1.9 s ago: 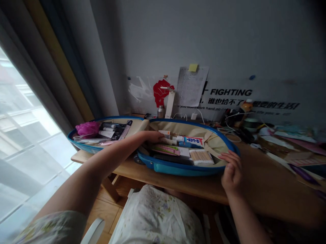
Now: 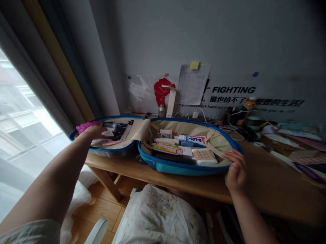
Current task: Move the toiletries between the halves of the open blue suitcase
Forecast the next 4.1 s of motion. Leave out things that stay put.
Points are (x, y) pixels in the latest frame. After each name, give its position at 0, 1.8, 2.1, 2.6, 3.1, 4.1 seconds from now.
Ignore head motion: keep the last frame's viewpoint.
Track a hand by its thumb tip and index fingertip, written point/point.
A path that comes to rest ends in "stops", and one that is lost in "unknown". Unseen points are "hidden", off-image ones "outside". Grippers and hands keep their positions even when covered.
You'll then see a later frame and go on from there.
small white bottle: (107, 134) (167, 138) (168, 138) (165, 137) stops
small white bottle: (109, 129) (109, 129) (109, 129) (109, 129) (110, 129) (122, 116)
left hand: (107, 135)/(106, 132) (163, 137)/(167, 136) (164, 136)/(167, 137) (160, 123)/(165, 122) (108, 130)/(112, 126) (123, 116)/(123, 116)

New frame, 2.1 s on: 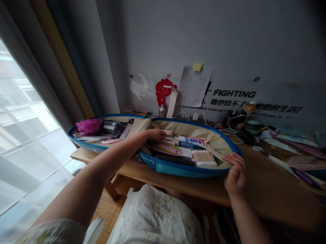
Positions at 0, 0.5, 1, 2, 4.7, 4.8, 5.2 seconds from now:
small white bottle: (110, 127) (110, 127) (110, 127) (122, 115) (164, 136) stops
left hand: (164, 137)/(167, 138) (161, 123)/(165, 123) (108, 128)/(112, 124) (124, 115)/(123, 115) (163, 134)/(165, 134) (164, 132)/(166, 133) (139, 115)/(144, 114)

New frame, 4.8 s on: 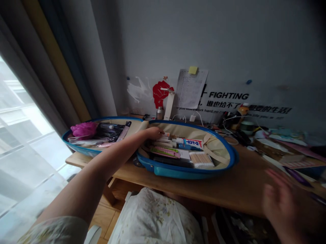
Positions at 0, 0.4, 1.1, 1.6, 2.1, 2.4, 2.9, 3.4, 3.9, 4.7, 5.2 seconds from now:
pink oval case: (105, 145) (105, 145) (105, 145) (105, 145) (105, 145) (105, 145) (105, 145) (107, 145) (108, 144) (144, 126) (167, 151)
small white-capped bottle: hidden hidden (108, 129) (136, 108) (164, 133) stops
left hand: (161, 135)/(164, 134) (136, 118)/(141, 117) (111, 130)/(109, 127) (135, 113)/(137, 108) (161, 134)/(163, 130) (161, 134)/(163, 132) (158, 134)/(162, 133) (141, 122)/(147, 120) (100, 150)/(112, 140) (135, 129)/(140, 126) (162, 155)/(166, 153)
right hand: (266, 184)/(261, 171) (227, 168)/(215, 156) (227, 169)/(216, 158) (227, 169)/(216, 159) stops

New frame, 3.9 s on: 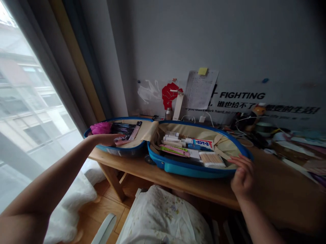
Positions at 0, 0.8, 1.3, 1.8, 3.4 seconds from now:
pink oval case: (122, 142) (155, 125) (177, 150) (176, 153) (175, 154)
left hand: (115, 146)/(125, 139) (147, 128)/(151, 125) (172, 153)/(176, 152) (174, 154)/(178, 152) unknown

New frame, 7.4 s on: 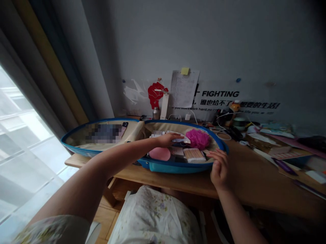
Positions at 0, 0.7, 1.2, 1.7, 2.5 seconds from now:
dark toothbrush multipack: (108, 133) (108, 133) (108, 133) (110, 133) (126, 121)
left hand: (175, 144)/(184, 139) (182, 150)/(185, 145) (130, 125)/(131, 120) (111, 142)/(113, 133) (114, 126)/(122, 118)

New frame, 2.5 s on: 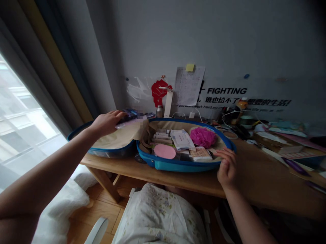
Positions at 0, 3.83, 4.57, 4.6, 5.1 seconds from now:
open blue suitcase: (149, 142) (149, 142) (149, 142) (149, 142) (156, 144)
dark toothbrush multipack: (131, 119) (161, 141) stops
left hand: (119, 124)/(127, 116) (186, 206)/(192, 167) (112, 153)/(116, 148) (112, 153)/(116, 148) (123, 154)/(127, 153)
right hand: (224, 160)/(213, 154) (226, 162)/(214, 155) (218, 164)/(215, 155) (219, 164)/(216, 156) (246, 164)/(235, 162)

